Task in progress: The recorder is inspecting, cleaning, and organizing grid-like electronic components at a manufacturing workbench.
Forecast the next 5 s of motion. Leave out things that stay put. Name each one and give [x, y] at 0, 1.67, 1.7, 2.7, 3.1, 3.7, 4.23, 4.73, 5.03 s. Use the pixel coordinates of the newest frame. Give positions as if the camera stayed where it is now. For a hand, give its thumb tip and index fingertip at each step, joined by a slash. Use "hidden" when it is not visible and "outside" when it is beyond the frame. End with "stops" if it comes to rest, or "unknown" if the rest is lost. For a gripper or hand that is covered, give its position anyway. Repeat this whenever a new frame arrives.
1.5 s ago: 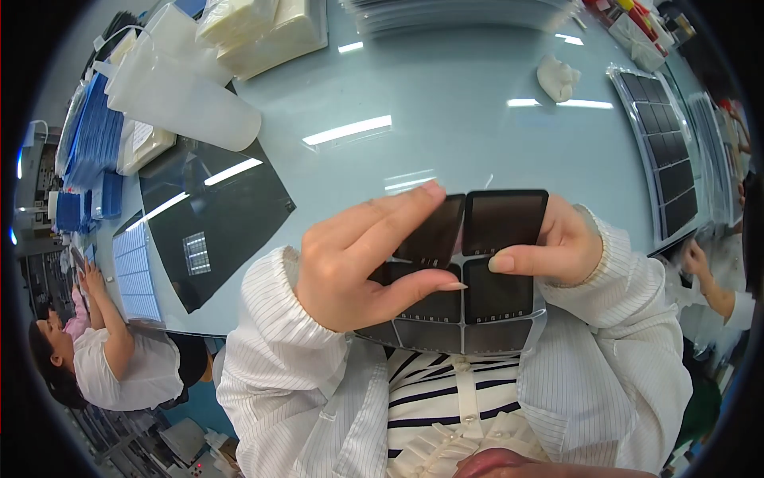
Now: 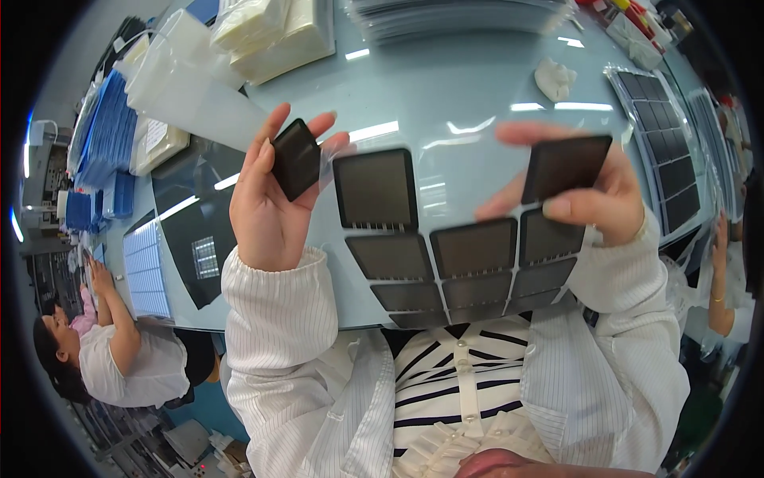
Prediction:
clear sheet of dark display panels: [475, 287] [459, 229] [463, 227] [492, 298] [514, 299] [558, 315] [574, 301] [593, 264] [599, 261]
single dark display panel: [295, 159] [296, 199] [293, 197] [312, 326] [341, 366] [377, 395] [390, 392] [367, 385] [363, 384]
left hand: [260, 146]/[286, 108] [254, 166]/[305, 169] [245, 164]/[306, 167] [344, 337]/[339, 311] [372, 363]/[366, 353] [417, 387]/[412, 381] [428, 390]/[426, 375] [411, 379]/[413, 368] [405, 374]/[401, 371]
right hand: [558, 214]/[499, 126] [566, 134]/[561, 134] [566, 134]/[560, 132] [622, 178]/[609, 162] [667, 175]/[648, 158] [695, 172]/[669, 153] [700, 151]/[675, 136] unknown

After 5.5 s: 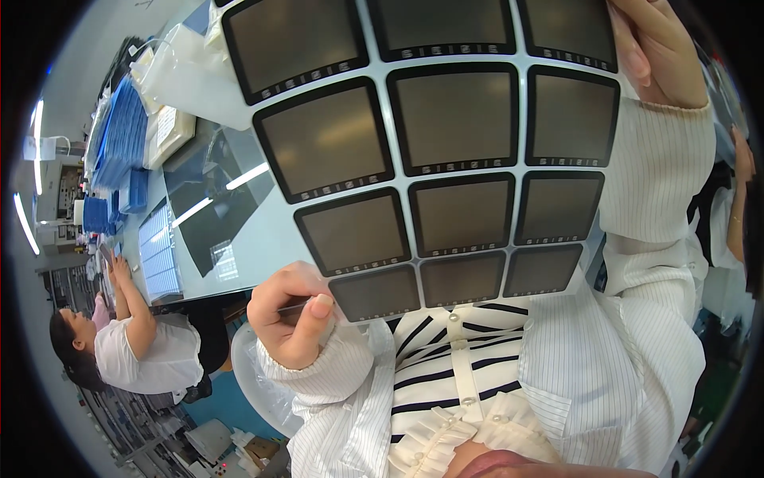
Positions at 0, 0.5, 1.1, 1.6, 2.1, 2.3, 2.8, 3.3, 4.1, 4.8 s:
clear sheet of dark display panels: [454, 117] [378, 120] [347, 54] [418, 42] [433, 75] [432, 110] [416, 154] [414, 178] [418, 185] [415, 179]
single dark display panel: [292, 311] [255, 312] [230, 299] [253, 290] [293, 277] [316, 276] [318, 295] [313, 306] [322, 310] [317, 300]
left hand: [327, 299]/[325, 298] [279, 304]/[279, 300] [248, 279]/[261, 280] [285, 265]/[287, 262] [334, 255]/[338, 257] [339, 255]/[347, 267] [339, 284]/[348, 296] [340, 309]/[346, 318] [346, 316]/[350, 327] [340, 306]/[347, 320]

